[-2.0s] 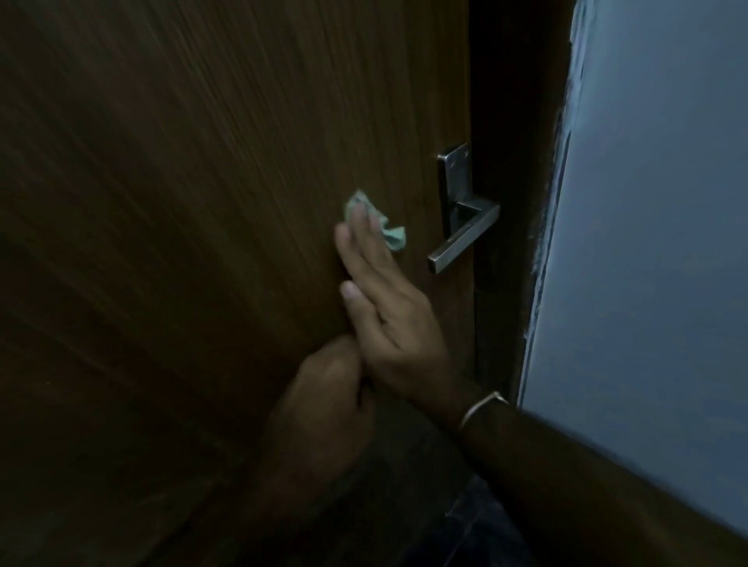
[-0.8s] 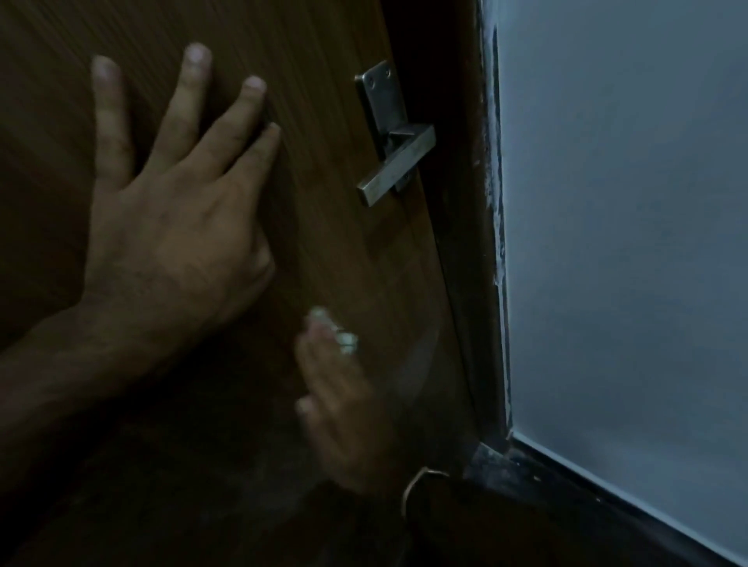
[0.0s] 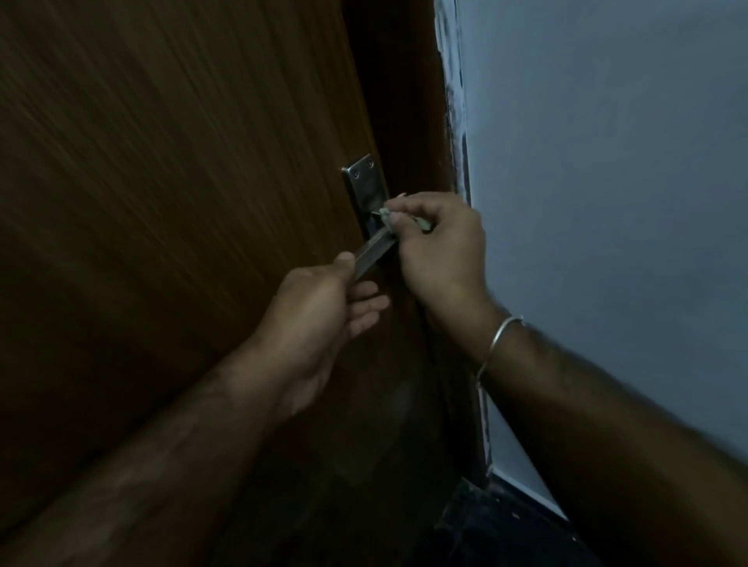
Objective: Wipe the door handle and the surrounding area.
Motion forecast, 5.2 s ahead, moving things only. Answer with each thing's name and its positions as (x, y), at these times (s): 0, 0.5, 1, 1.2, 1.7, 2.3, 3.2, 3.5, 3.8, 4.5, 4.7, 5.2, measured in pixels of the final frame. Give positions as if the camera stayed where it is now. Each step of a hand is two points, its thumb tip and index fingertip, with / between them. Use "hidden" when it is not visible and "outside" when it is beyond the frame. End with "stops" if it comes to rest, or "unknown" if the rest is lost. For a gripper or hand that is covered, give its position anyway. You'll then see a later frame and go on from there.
light green cloth: (403, 217) (375, 210) (343, 145) (334, 155) (399, 257) (423, 262) (331, 250) (375, 199) (354, 217) (329, 176) (332, 173) (370, 172)
left hand: (348, 259)/(363, 257) (344, 245)/(358, 247) (344, 249)/(356, 250) (326, 244)/(344, 255) (305, 263)/(333, 272) (311, 272)/(341, 281) (285, 242)/(350, 261) (331, 241)/(356, 252) (337, 252)/(348, 254) stops
right hand: (390, 212)/(381, 199) (368, 225)/(363, 217) (358, 167)/(340, 153) (349, 184)/(327, 164) (409, 249)/(412, 229) (424, 264)/(429, 248) (351, 280)/(329, 275) (392, 217)/(376, 181) (363, 211)/(362, 196) (350, 205)/(331, 192) (365, 167)/(349, 155) (380, 182)/(374, 159)

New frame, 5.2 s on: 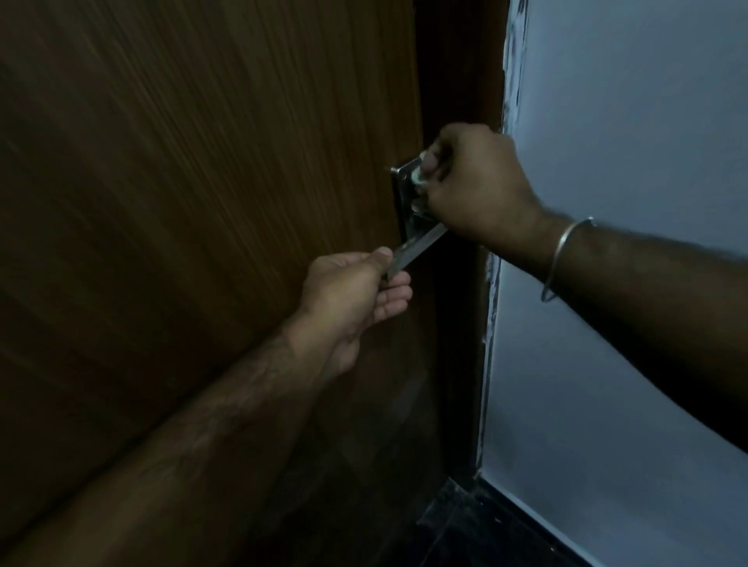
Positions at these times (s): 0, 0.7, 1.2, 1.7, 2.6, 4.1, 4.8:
light green cloth: (418, 174) (397, 176) (387, 234) (392, 216) (448, 228) (440, 236) (407, 303)
left hand: (384, 248)/(391, 252) (383, 249)/(391, 251) (378, 249)/(392, 250) (364, 241)/(392, 253) (345, 215)/(380, 244) (370, 249)/(388, 256) (334, 323)/(353, 263)
right hand: (426, 185)/(424, 162) (396, 215)/(389, 198) (405, 254)/(392, 236) (419, 213)/(401, 203) (447, 232)/(441, 214) (440, 243)/(442, 230) (403, 301)/(408, 286)

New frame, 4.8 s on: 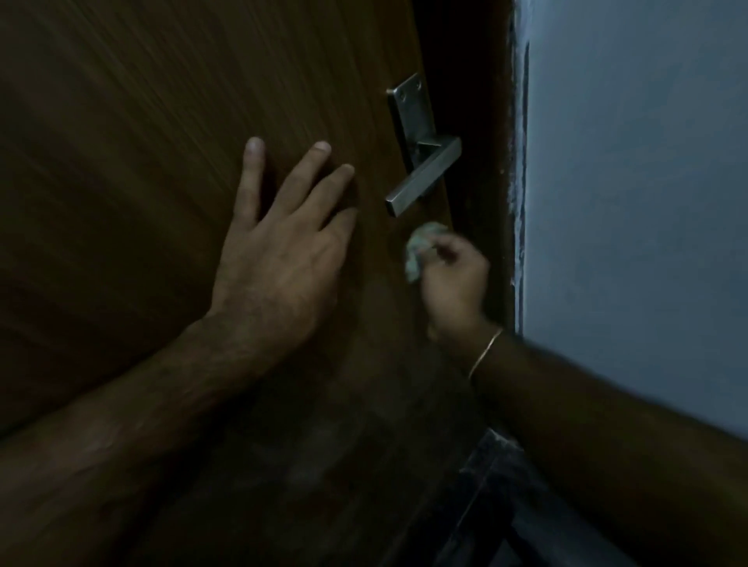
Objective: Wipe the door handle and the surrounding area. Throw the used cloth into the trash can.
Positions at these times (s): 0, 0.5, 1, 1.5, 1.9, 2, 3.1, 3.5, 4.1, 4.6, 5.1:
light green cloth: (423, 249) (327, 272) (305, 278) (332, 301) (442, 210) (417, 232) hidden hidden outside outside hidden
left hand: (343, 272)/(356, 205) (314, 263)/(322, 194) (187, 491)/(260, 411) (239, 320)/(231, 171) (243, 317)/(236, 167) (249, 324)/(240, 180) unknown
right hand: (419, 246)/(423, 230) (309, 289)/(302, 270) (294, 293)/(269, 276) (328, 306)/(314, 299) (430, 212)/(437, 189) (410, 226)/(414, 208) unknown

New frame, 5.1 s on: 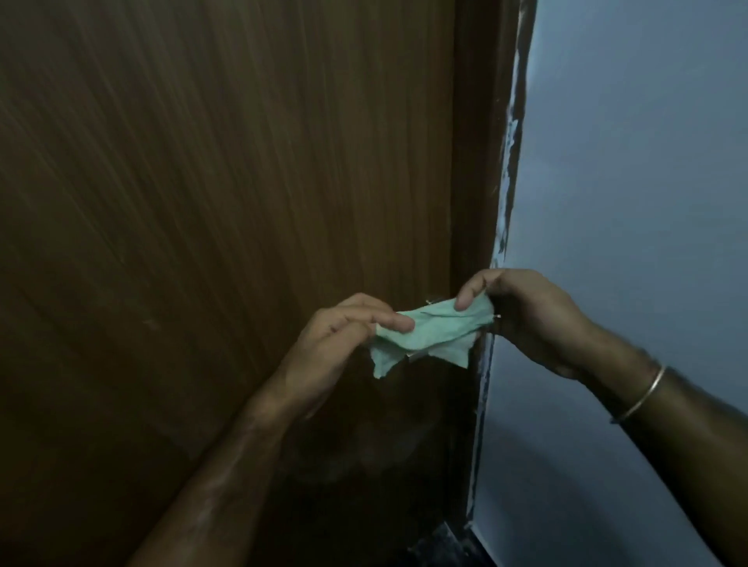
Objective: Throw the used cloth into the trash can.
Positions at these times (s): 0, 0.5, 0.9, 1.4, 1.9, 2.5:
light green cloth: (430, 333) (468, 354) (472, 481) outside hidden hidden
left hand: (376, 316)/(407, 323) (442, 367)/(457, 359) (465, 464)/(464, 426) outside unknown
right hand: (475, 284)/(459, 308) (496, 341)/(507, 301) (527, 497)/(533, 475) outside unknown

